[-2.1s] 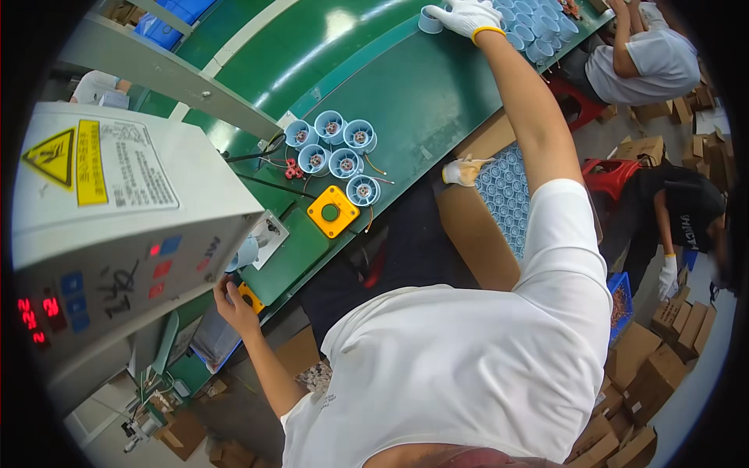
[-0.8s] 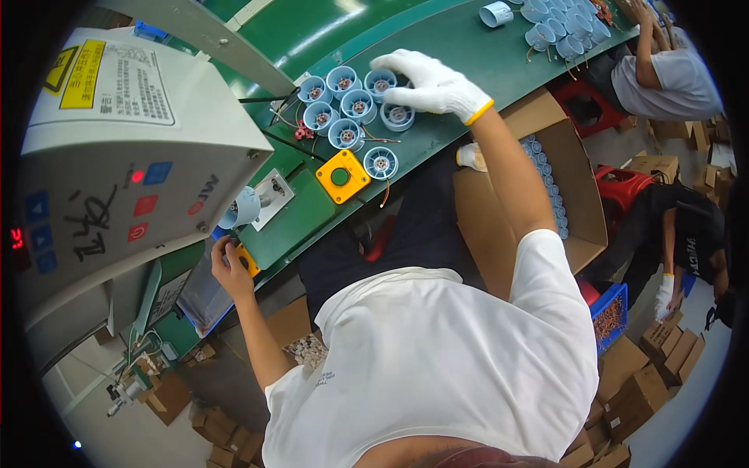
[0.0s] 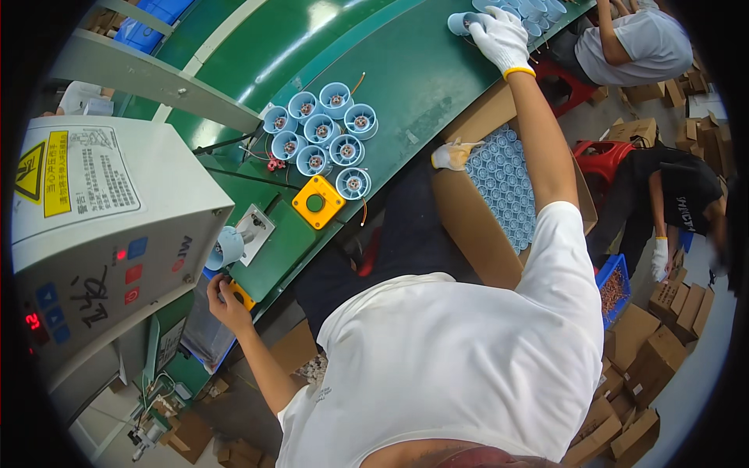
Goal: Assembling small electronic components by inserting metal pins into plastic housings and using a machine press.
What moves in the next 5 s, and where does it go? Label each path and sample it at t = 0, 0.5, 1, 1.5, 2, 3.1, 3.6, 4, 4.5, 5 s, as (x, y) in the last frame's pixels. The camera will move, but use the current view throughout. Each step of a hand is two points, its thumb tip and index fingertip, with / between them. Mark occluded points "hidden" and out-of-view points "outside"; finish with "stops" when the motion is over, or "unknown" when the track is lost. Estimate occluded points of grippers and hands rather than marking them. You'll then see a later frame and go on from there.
light blue plastic housing: (463, 23) (416, 60) (360, 80) (350, 80) stops
light blue plastic housing: hidden hidden hidden hidden (476, 32) (476, 32) (476, 32) (436, 77) (381, 157) (381, 157)
light blue plastic housing: hidden hidden hidden hidden hidden (437, 11) (348, 52) stops
right hand: (479, 24)/(483, 11) (433, 50)/(409, 41) (348, 73)/(341, 66) (533, 19)/(540, 14) (501, 16)/(502, 6) outside outside (437, 74)/(443, 42) (437, 27)/(447, 10) (333, 17)/(332, 19)

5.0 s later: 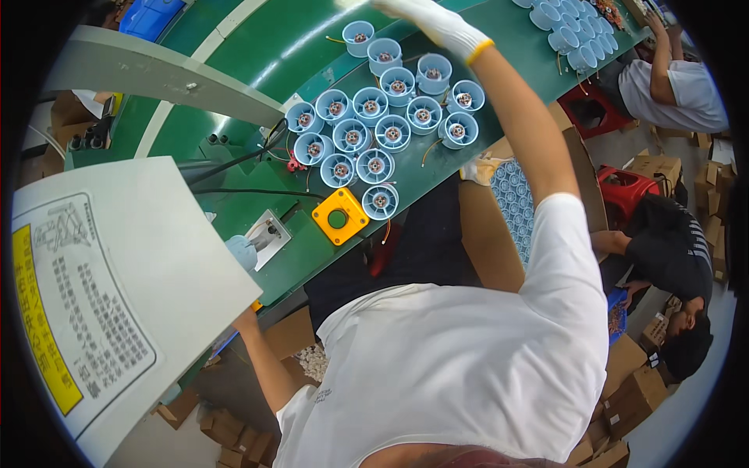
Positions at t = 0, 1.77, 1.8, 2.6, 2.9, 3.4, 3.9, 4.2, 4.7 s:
light blue plastic housing: (466, 97) (466, 97) (466, 97) (466, 97) (466, 97) (425, 148) (420, 138) stops
light blue plastic housing: hidden hidden hidden (460, 45) (405, 37) stops
light blue plastic housing: hidden hidden hidden (493, 52) (437, 52) stops
light blue plastic housing: hidden hidden hidden (475, 81) (451, 98) (435, 105) stops
light blue plastic housing: hidden hidden hidden (504, 111) (486, 121) (455, 142) (453, 148) stops
light blue plastic housing: hidden hidden hidden hidden (490, 59) (472, 78) (456, 84) stops
light blue plastic housing: hidden hidden hidden hidden (485, 86) (465, 109) (472, 121) stops
right hand: (378, 4)/(375, 5) (572, 30)/(585, 34) (568, 32)/(582, 35) (486, 74)/(493, 55) (495, 54)/(504, 36) (478, 75)/(492, 65) (479, 123)/(502, 103) (480, 146)/(505, 119) (586, 25)/(603, 25)

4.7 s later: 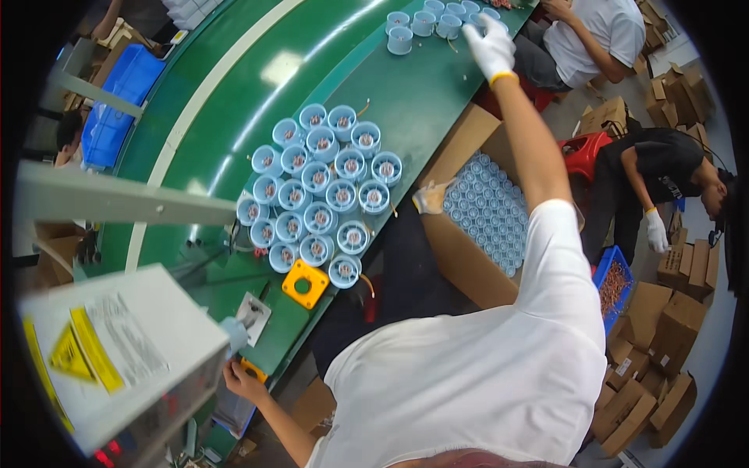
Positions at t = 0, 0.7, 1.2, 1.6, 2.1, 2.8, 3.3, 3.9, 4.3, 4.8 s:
light blue plastic housing: (400, 40) (400, 40) (364, 86) (349, 90) (349, 90) (349, 90) (349, 90) (349, 90) hidden hidden
light blue plastic housing: hidden (423, 45) (371, 115) (353, 120) (353, 120) (353, 120) (353, 120) (353, 120) hidden hidden
light blue plastic housing: hidden (447, 34) (390, 99) (379, 106) (379, 106) (379, 106) (379, 106) (379, 106) hidden hidden
light blue plastic housing: hidden (463, 50) (405, 132) (386, 139) (386, 139) (386, 139) (386, 139) (386, 139) hidden hidden
light blue plastic housing: hidden hidden (382, 43) (382, 43) (388, 44) (345, 65) (340, 75) (340, 78) hidden hidden
left hand: (231, 361)/(233, 357) (229, 368)/(231, 367) (232, 361)/(235, 357) (234, 361)/(237, 356) (235, 373)/(236, 369) (238, 376)/(243, 375) (235, 374)/(236, 369) (237, 369)/(235, 363) (235, 347)/(234, 342) (251, 347)/(246, 343)
right hand: (465, 26)/(482, 16) (448, 32)/(454, 19) (383, 112)/(384, 81) (436, 57)/(421, 48) (362, 28)/(371, 13) (340, 62)/(338, 51) (344, 61)/(352, 55) (353, 71)/(345, 56) (401, 169)/(387, 154) (294, 316)/(283, 304)

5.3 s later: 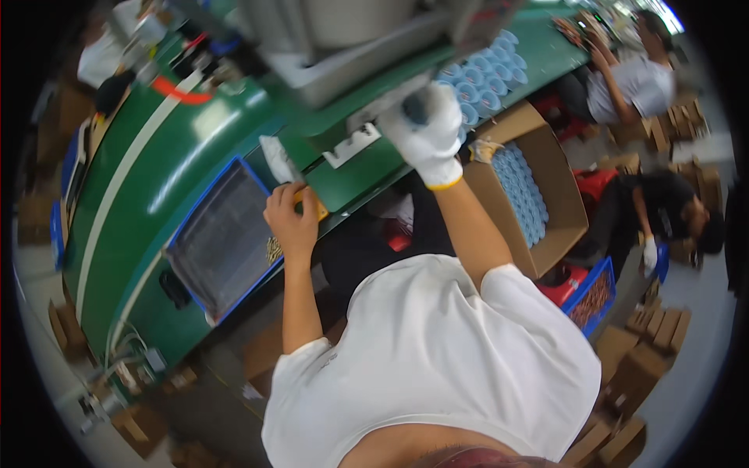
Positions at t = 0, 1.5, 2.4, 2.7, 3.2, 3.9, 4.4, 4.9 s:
light blue plastic housing: (415, 109) hidden (362, 125) (354, 127) (352, 129) (357, 129) (347, 131) (348, 129)
left hand: (311, 190)/(306, 185) (293, 189)/(292, 185) (307, 188)/(301, 182) (309, 207)/(296, 203) (310, 207)/(298, 204) (310, 207)/(301, 205) (309, 206)/(298, 204) (263, 259)/(259, 255)
right hand: (379, 111)/(396, 91) (425, 348)/(426, 329) (345, 146)/(355, 96) (338, 136)/(349, 108) (337, 142)/(346, 111) (343, 142)/(356, 109) (341, 149)/(354, 117) (430, 138)/(425, 125)

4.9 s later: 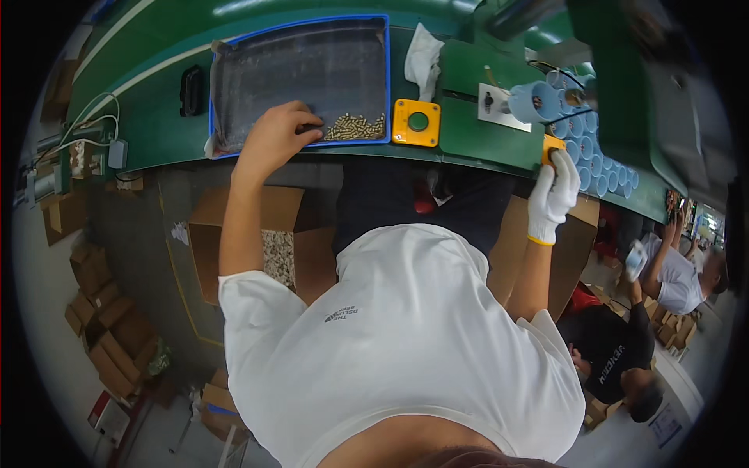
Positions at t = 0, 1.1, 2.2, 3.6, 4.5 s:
left hand: (318, 128)/(316, 121) (421, 143)/(421, 136) (448, 102)/(448, 94) (518, 90)/(524, 62) (381, 115)/(380, 101)
right hand: (549, 165)/(556, 153) (551, 170)/(559, 157) (533, 160)/(554, 150) (533, 163)/(556, 150) (545, 161)/(554, 150)

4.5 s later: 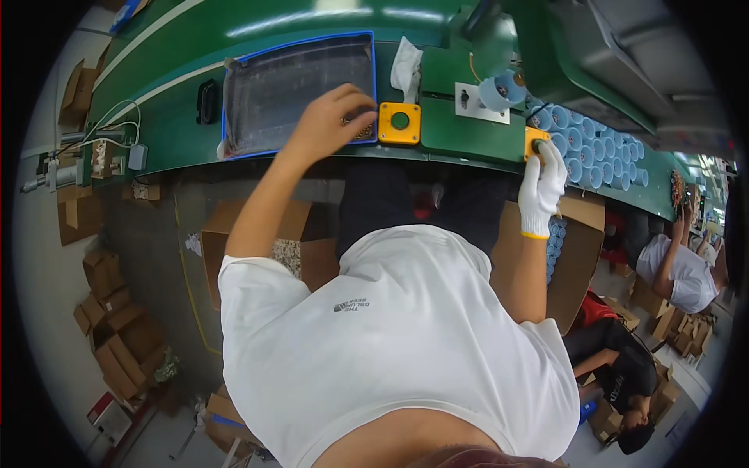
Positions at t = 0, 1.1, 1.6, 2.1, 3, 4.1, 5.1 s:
light blue plastic housing: (502, 91) (502, 91) (502, 91) (502, 91) (502, 91) (502, 91) (642, 154)
bunch of small brass pins: (358, 126) (363, 115) (353, 113) (350, 110) (334, 104) (358, 105) (358, 105)
left hand: (372, 120)/(371, 108) (374, 137)/(370, 75) (364, 127)/(359, 70) (351, 125)/(348, 68) (314, 114)/(314, 65) (245, 103)/(250, 91) (408, 115)/(408, 110)
right hand: (534, 156)/(542, 144) (539, 161)/(549, 150) (540, 162)/(548, 149) (542, 162)/(549, 149) (543, 163)/(551, 153) (532, 147)/(551, 128) (623, 142)/(632, 141)

